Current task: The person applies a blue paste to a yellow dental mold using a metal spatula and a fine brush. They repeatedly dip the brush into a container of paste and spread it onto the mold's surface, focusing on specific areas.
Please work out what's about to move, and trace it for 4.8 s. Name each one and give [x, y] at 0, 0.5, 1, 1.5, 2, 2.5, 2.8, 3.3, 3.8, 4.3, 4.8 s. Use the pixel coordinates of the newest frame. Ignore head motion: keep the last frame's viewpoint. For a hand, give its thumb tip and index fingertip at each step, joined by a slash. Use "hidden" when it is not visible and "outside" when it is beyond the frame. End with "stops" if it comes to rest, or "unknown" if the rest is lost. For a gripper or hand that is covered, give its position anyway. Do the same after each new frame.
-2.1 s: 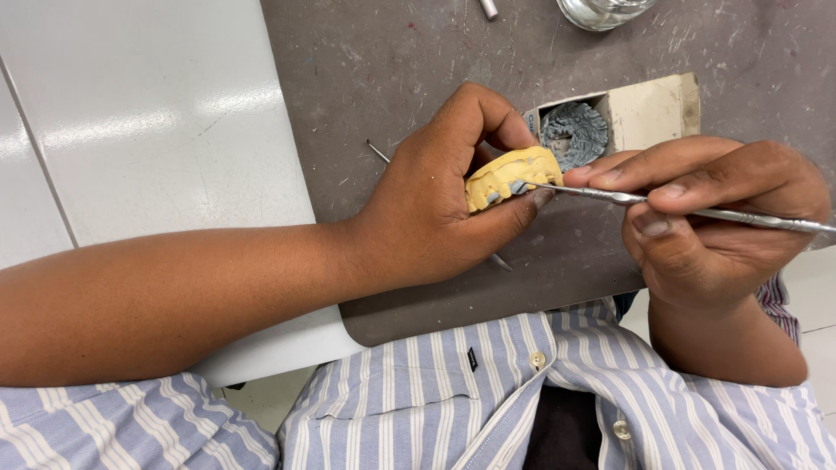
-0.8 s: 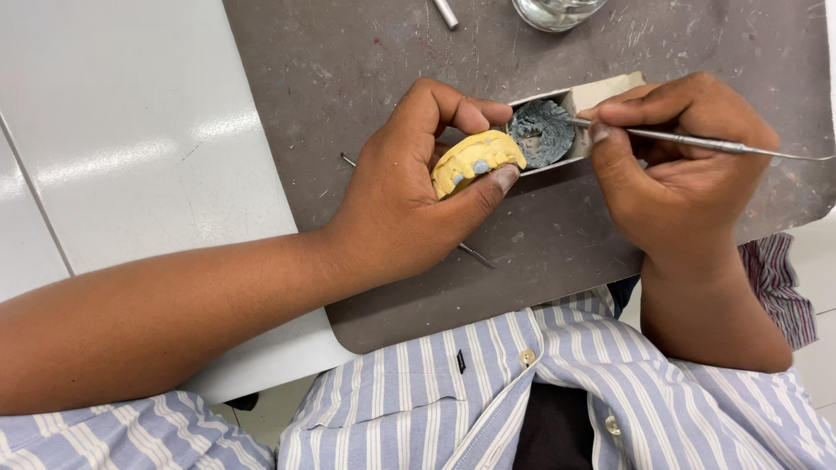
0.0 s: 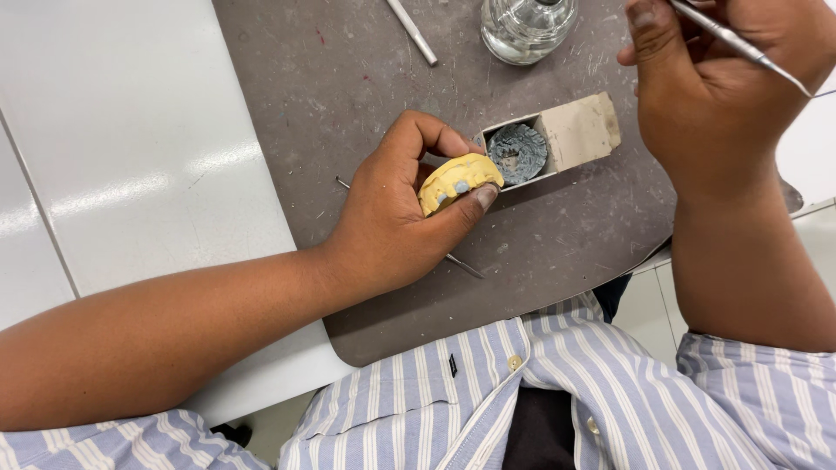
metal wax tool with curved tip: [705, 22] [678, 32] [609, 210] [594, 220] [590, 227] stops
left hand: [491, 191]/[460, 153] [485, 199]/[457, 160] [481, 204]/[447, 169] [481, 200]/[444, 167] [479, 204]/[445, 167] [477, 204]/[446, 167] [480, 204]/[446, 167] [481, 206]/[446, 170] [485, 211]/[454, 167] stops
right hand: [664, 32]/[657, 22] [641, 32]/[637, 19] [589, 202]/[604, 179] [561, 214]/[587, 195] [556, 225]/[585, 198] stops

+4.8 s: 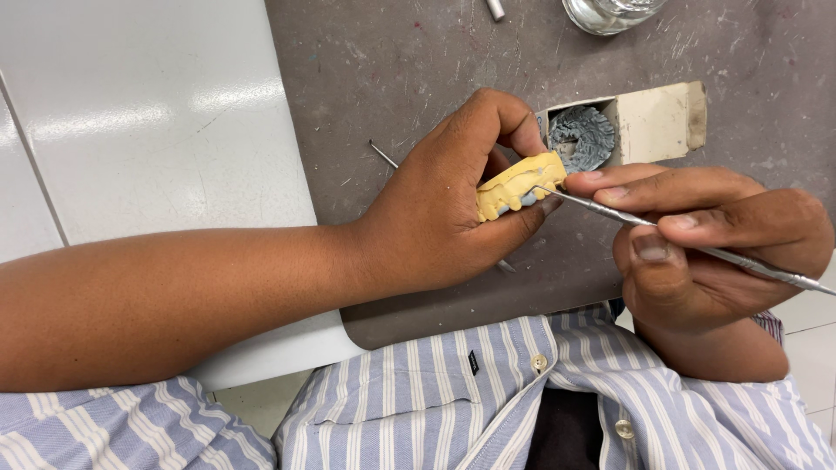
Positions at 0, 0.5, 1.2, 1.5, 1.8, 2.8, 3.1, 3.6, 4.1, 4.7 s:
yellow dental mold: [520, 184] [529, 182] [533, 184] [535, 184] [537, 185] [552, 195] [550, 196] [545, 204] [540, 191] [548, 196]
metal wax tool with curved tip: [690, 243] [709, 236] [721, 246] [721, 244] [725, 244] [781, 184] outside outside [753, 252] [731, 268]
left hand: [551, 208]/[524, 157] [561, 203]/[537, 147] [557, 205]/[534, 153] [559, 205]/[536, 154] [564, 208]/[545, 150] [580, 211]/[562, 161] [577, 214]/[559, 164] [572, 222]/[557, 172] [570, 210]/[542, 153] [567, 219]/[544, 169]
right hand: [646, 239]/[686, 210] [672, 228]/[705, 208] [670, 229]/[717, 203] [671, 230]/[715, 202] [694, 228]/[732, 207] [705, 132]/[729, 149] [829, 88]/outside outside/[821, 11] [709, 240]/[723, 210] [677, 271]/[700, 239]

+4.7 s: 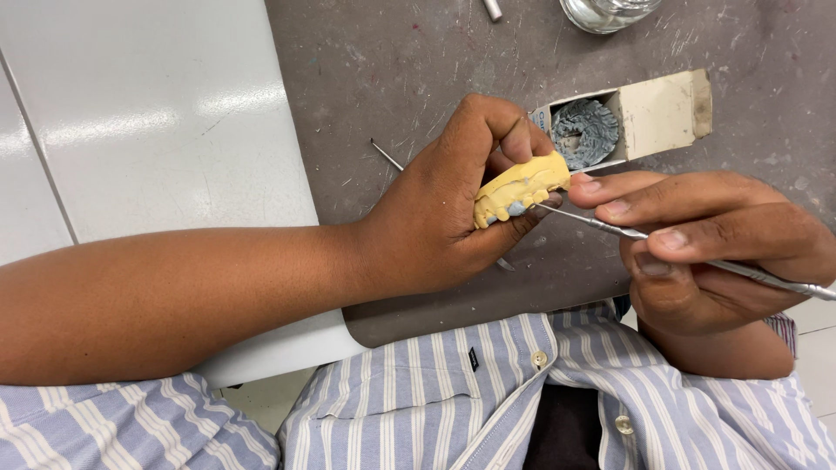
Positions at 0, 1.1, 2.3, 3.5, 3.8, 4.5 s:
yellow dental mold: [521, 187] [518, 188] [528, 187] [528, 202] [496, 285] [539, 293]
metal wax tool with curved tip: [692, 253] [686, 259] [704, 245] [783, 159] [760, 163] outside
left hand: [542, 209]/[514, 160] [539, 209]/[515, 160] [543, 212]/[523, 157] [564, 242]/[574, 189] [492, 324]/[544, 278] [542, 344]/[581, 285]
right hand: [642, 258]/[663, 226] [622, 233]/[650, 227] [645, 227]/[670, 215] [784, 155]/[771, 134] [752, 160]/[751, 147] outside

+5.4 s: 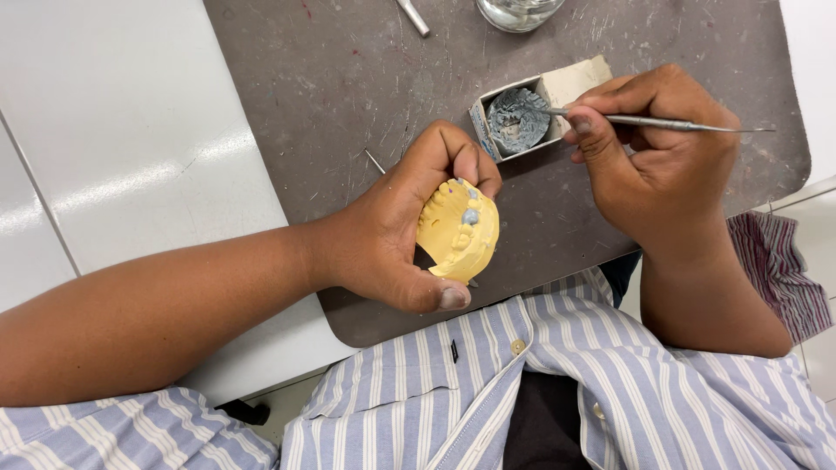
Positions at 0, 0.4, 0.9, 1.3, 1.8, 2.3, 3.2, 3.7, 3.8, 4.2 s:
yellow dental mold: [458, 230] [475, 168] [475, 156] [471, 167] [474, 171] [476, 166] [475, 170] [479, 149] [484, 150] [488, 159]
metal wax tool with curved tip: [657, 123] [717, 113] [691, 125] [672, 134] [648, 145] [633, 152] [634, 154] [681, 97] [670, 102] [657, 112]
left hand: [461, 293]/[460, 190] [481, 220]/[484, 118] [478, 208]/[481, 102] [467, 214]/[485, 113] [466, 220]/[484, 130] [463, 219]/[488, 121] [459, 223]/[486, 127] [469, 205]/[493, 94] [475, 203]/[494, 100] [483, 212]/[497, 117]
right hand: [574, 106]/[596, 112] [652, 106]/[667, 108] outside outside [626, 142]/[648, 111] [618, 149]/[646, 122] [624, 150]/[643, 121] [648, 94]/[671, 90] [606, 96]/[639, 96] [572, 90]/[606, 102]

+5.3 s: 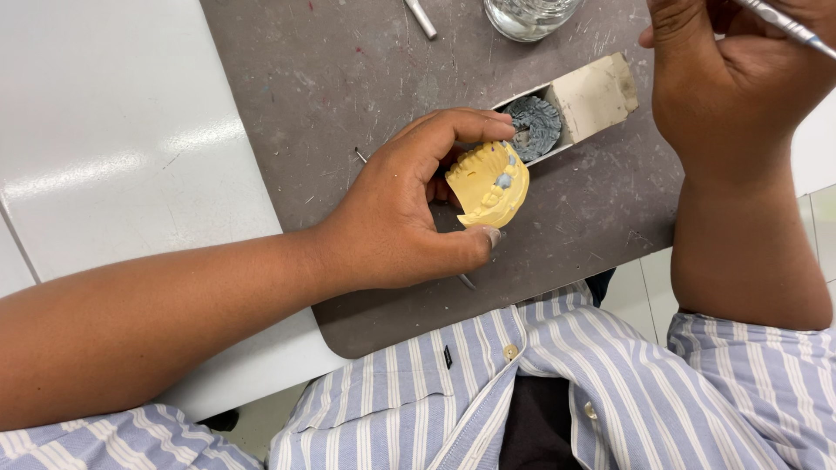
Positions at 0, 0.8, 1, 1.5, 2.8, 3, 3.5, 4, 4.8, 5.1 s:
yellow dental mold: [489, 184] [492, 176] [504, 168] [502, 170] [498, 170] [498, 169] [499, 167] [498, 167] [506, 172] [505, 173]
metal wax tool with curved tip: [764, 12] [734, 81] [683, 115] [661, 124] [650, 123] [651, 120] [651, 131] [648, 127] [670, 120] [668, 119]
left hand: [485, 239]/[508, 134] [498, 231]/[497, 129] [508, 225]/[508, 124] [478, 219]/[537, 117] [471, 213]/[530, 129] [472, 211]/[532, 127] [472, 214]/[533, 123] [473, 213]/[530, 124] [482, 221]/[549, 124] [482, 221]/[544, 126]
right hand: [674, 8]/[694, 2] [674, 92]/[673, 65] [688, 130]/[682, 92] [645, 127]/[659, 101] [638, 134]/[646, 103] [638, 129]/[647, 101] [637, 143]/[644, 121] [629, 141]/[635, 118] [633, 128]/[649, 100] [631, 129]/[644, 102]

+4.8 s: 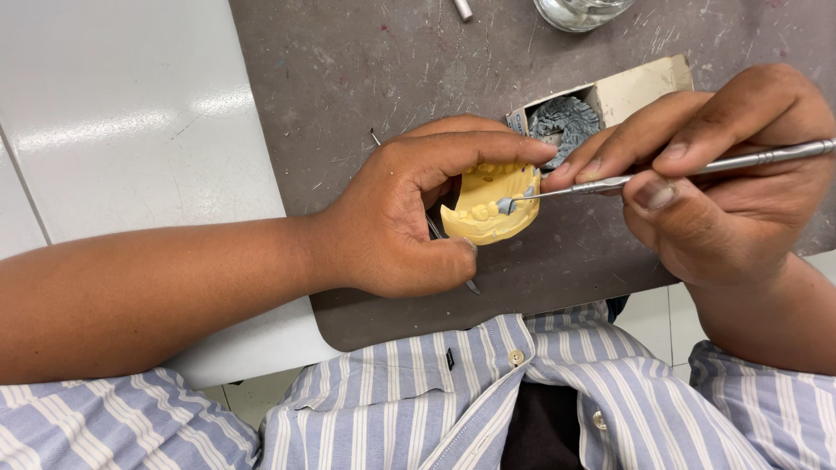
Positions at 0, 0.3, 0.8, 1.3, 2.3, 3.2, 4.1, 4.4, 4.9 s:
metal wax tool with curved tip: [692, 170] [690, 168] [730, 147] [728, 113] [730, 100] outside [808, 66] [711, 168] [668, 173]
left hand: [462, 253]/[548, 155] [461, 253]/[542, 156] [454, 248]/[539, 151] [466, 235]/[540, 160] [472, 241]/[544, 166] [453, 244]/[529, 159] [455, 258]/[510, 154] [465, 248]/[523, 137] [465, 248]/[520, 138]
right hand: [646, 172]/[670, 142] [644, 173]/[664, 144] [714, 145]/[746, 104] [632, 119]/[655, 114] [605, 109]/[635, 111] [773, 8]/[795, 5] [732, 66]/[766, 43] [658, 178]/[696, 145] [629, 190]/[645, 167]

